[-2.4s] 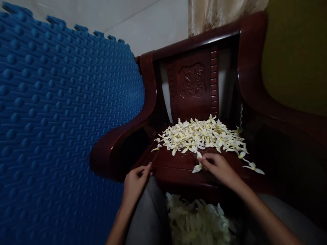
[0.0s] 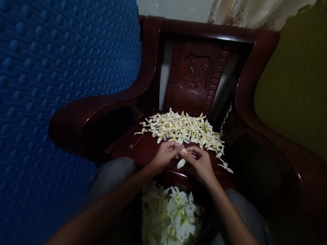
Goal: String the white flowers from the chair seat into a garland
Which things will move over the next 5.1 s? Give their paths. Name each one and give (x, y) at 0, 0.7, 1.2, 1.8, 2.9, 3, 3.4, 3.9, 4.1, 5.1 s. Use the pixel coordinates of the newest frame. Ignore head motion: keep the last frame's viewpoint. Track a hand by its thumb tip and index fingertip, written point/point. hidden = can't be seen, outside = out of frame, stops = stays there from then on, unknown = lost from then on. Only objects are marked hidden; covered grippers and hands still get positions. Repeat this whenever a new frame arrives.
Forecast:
white flower: (182, 157) (191, 161) (189, 156) (205, 153) (197, 165) (202, 167) (203, 170) stops
white flower: hidden hidden hidden hidden hidden hidden hidden (190, 154) (186, 152) (179, 151)
left hand: (186, 147)/(181, 151) (187, 148)/(182, 153) (188, 149)/(183, 152) (190, 150)/(184, 161) (180, 170)/(177, 169) (179, 162)/(176, 163) (179, 151)/(177, 155) (185, 155)/(186, 146) (187, 152)/(185, 154) (180, 146)/(176, 151)
right hand: (180, 154)/(183, 153) (185, 153)/(182, 155) (187, 153)/(187, 150) (203, 142)/(197, 145) (203, 156)/(202, 165) (206, 154)/(205, 161) (214, 150)/(218, 149) (193, 150)/(192, 151) (190, 151)/(189, 152) (185, 153)/(183, 165)

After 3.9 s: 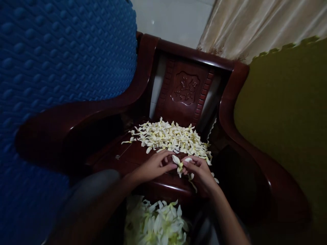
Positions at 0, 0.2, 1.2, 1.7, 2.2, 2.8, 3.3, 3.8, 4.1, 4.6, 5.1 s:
white flower: (181, 165) (177, 164) (170, 163) (173, 161) (174, 168) (173, 177) (175, 174) (171, 177) (171, 176) (177, 167) (183, 169)
left hand: (176, 166)/(176, 157) (178, 163)/(175, 165) (171, 157)/(167, 162) (180, 169)/(179, 146) (179, 165)/(179, 170) (182, 168)/(179, 172) (182, 167)/(180, 171) (180, 170)/(176, 175) (179, 167)/(175, 174) (177, 162)/(172, 169) (177, 162)/(177, 164)
right hand: (184, 161)/(182, 162) (181, 163)/(180, 163) (176, 164)/(174, 177) (181, 160)/(183, 178) (185, 157)/(182, 177) (181, 163)/(180, 163) (181, 164)/(179, 164) (178, 165)/(176, 165) (176, 167)/(175, 165) (183, 161)/(183, 159) (185, 161)/(183, 158)

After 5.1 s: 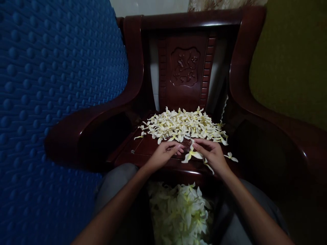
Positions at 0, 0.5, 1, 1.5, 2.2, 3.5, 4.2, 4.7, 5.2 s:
white flower: (192, 153) (183, 157) (182, 156) (204, 140) (187, 159) (193, 147) (185, 163) (183, 159) (193, 154)
left hand: (184, 148)/(186, 149) (188, 151)/(184, 153) (187, 148)/(184, 152) (194, 170)/(190, 171) (190, 155)/(186, 153) (188, 151)/(188, 155) (192, 160)/(189, 157) (188, 151)/(187, 156) (189, 163)/(190, 164)
right hand: (193, 145)/(191, 142) (186, 150)/(184, 146) (185, 150)/(183, 148) (209, 135)/(209, 133) (188, 153)/(186, 149) (204, 139)/(204, 139) (189, 155)/(190, 156) (189, 152)/(188, 153) (199, 146)/(200, 146)

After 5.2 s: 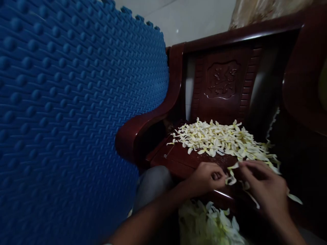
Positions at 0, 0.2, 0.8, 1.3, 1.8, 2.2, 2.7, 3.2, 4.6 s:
white flower: (231, 173) (240, 168) (227, 181) (224, 177) (227, 180) (228, 177) (222, 177) (243, 179) (225, 180)
left hand: (226, 181)/(227, 183) (230, 203)/(228, 203) (231, 178)/(226, 176) (229, 171)/(227, 176) (230, 172)/(227, 180) (230, 170)/(228, 176) (227, 173)/(222, 168) (234, 188)/(231, 188) (226, 173)/(220, 172)
right hand: (240, 165)/(240, 165) (251, 162)/(254, 163) (230, 171)/(229, 172) (233, 169)/(231, 169) (235, 169)/(232, 169) (235, 169)/(232, 167) (222, 174)/(223, 169) (258, 159)/(259, 160) (226, 173)/(225, 168)

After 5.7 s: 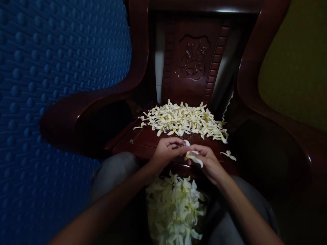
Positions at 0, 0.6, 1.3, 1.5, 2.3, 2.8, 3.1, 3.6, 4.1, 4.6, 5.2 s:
white flower: (192, 154) (187, 152) (188, 151) (189, 156) (190, 155) (196, 148) (190, 156) (210, 141) (193, 160) (189, 155) (186, 164)
left hand: (191, 148)/(186, 146) (185, 145)/(187, 151) (185, 144)/(183, 154) (186, 147)/(184, 157) (187, 147)/(183, 157) (187, 147)/(185, 154) (191, 148)/(185, 152) (196, 173)/(189, 175) (194, 159)/(189, 161) (190, 148)/(188, 155) (191, 154)/(187, 157)
right hand: (188, 152)/(186, 154) (185, 151)/(185, 151) (187, 153)/(186, 153) (188, 152)/(187, 155) (189, 149)/(189, 151) (196, 142)/(196, 147) (189, 148)/(188, 152) (211, 137)/(210, 141) (194, 147)/(194, 151) (185, 159)/(189, 158) (184, 161)/(187, 154)

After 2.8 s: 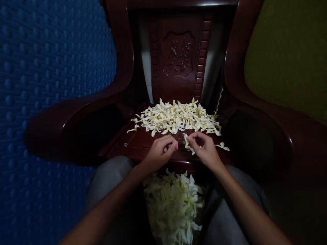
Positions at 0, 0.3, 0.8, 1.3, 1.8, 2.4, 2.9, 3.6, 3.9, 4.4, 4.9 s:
white flower: (188, 143) (182, 152) (200, 135) (186, 155) (181, 151) (179, 159) (183, 151) (176, 156) (180, 151) (180, 154) (180, 155)
left hand: (178, 143)/(177, 150) (182, 144)/(177, 149) (188, 167)/(182, 170) (186, 154)/(182, 157) (181, 144)/(180, 151) (183, 149)/(181, 153) (181, 146)/(180, 148) (180, 143)/(178, 147) stops
right hand: (187, 138)/(188, 142) (180, 144)/(181, 148) (201, 131)/(201, 135) (186, 143)/(187, 147) (178, 155)/(182, 154) (176, 157)/(180, 150) (180, 149)/(182, 145) (176, 154)/(179, 150) (180, 148)/(181, 147) (178, 149)/(178, 149) (178, 152)/(179, 150)

